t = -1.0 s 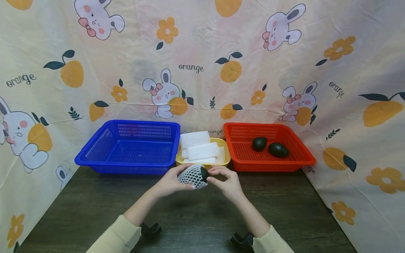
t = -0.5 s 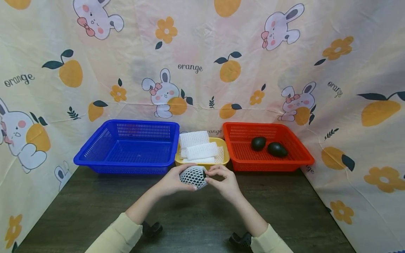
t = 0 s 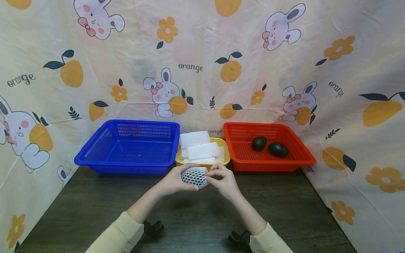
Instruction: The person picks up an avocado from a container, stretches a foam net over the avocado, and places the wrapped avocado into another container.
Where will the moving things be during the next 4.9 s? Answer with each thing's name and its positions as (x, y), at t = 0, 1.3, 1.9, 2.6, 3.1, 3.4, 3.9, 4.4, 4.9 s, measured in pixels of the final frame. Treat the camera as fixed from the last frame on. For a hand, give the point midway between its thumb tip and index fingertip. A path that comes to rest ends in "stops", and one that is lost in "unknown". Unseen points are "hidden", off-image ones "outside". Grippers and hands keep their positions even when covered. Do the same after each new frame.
dark green avocado: (195, 177) (194, 176) (194, 178) (197, 170) (195, 169) (193, 168) (192, 163) (186, 161) (173, 154)
white foam net: (194, 177) (195, 176) (196, 177) (194, 170) (191, 169) (191, 168) (190, 163) (183, 160) (171, 153)
left hand: (199, 177) (198, 175) (194, 177) (187, 169) (183, 169) (183, 168) (183, 165) (179, 161) (168, 154)
right hand: (204, 177) (201, 175) (205, 172) (208, 167) (205, 166) (205, 166) (203, 163) (204, 163) (226, 158)

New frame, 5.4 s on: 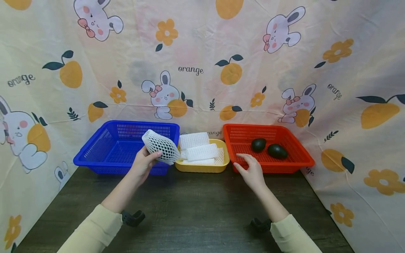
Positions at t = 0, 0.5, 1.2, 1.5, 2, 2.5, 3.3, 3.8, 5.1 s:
dark green avocado: (162, 148) (155, 142) (155, 144) (155, 146) (157, 153) stops
white foam net: (161, 147) (154, 140) (155, 143) (155, 145) (157, 150) stops
left hand: (159, 147) (151, 139) (153, 141) (154, 144) (155, 150) (157, 152) (156, 153) (155, 149) (169, 166)
right hand: (235, 159) (236, 162) (236, 162) (236, 162) (236, 162) (236, 162) (236, 162) (238, 160) (263, 150)

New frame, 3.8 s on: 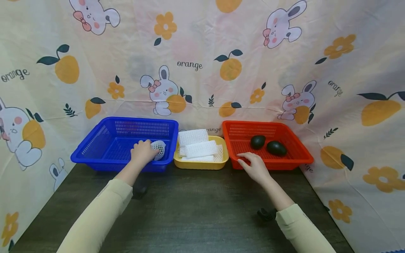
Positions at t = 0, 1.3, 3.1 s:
left hand: (154, 147) (168, 163) (169, 163)
right hand: (237, 158) (263, 147) (273, 143)

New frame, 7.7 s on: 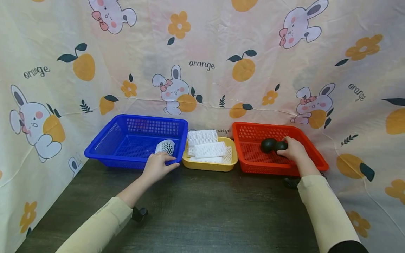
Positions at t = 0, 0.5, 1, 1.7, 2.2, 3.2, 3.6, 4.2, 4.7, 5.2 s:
dark green avocado: (282, 146) (280, 143) (276, 142) (268, 143) (261, 150) (247, 168) (243, 176) (236, 186) (233, 192) (232, 195)
right hand: (279, 147) (277, 143) (275, 142) (266, 143) (258, 149) (244, 169) (240, 176) (233, 186) (230, 194) (229, 196)

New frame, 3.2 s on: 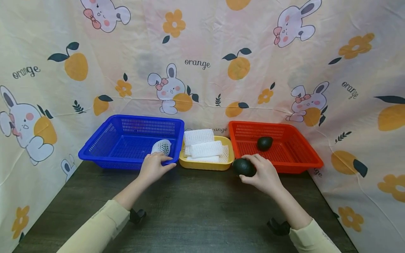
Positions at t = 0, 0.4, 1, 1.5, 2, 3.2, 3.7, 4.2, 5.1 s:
dark green avocado: (244, 167) (240, 175) (233, 185) (230, 191) stops
right hand: (241, 168) (236, 175) (230, 185) (227, 192) (226, 195) (226, 194) stops

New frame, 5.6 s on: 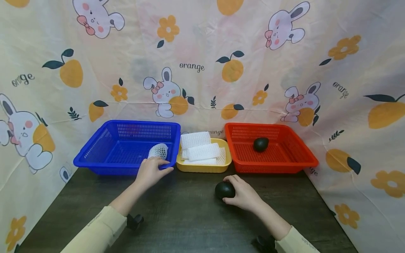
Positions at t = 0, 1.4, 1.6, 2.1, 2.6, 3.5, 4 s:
left hand: (171, 167) (177, 149) (182, 144) (186, 141) (190, 145) (188, 151) (189, 147)
right hand: (223, 192) (228, 158) (227, 152) (221, 142) (218, 141) (218, 149) (216, 148)

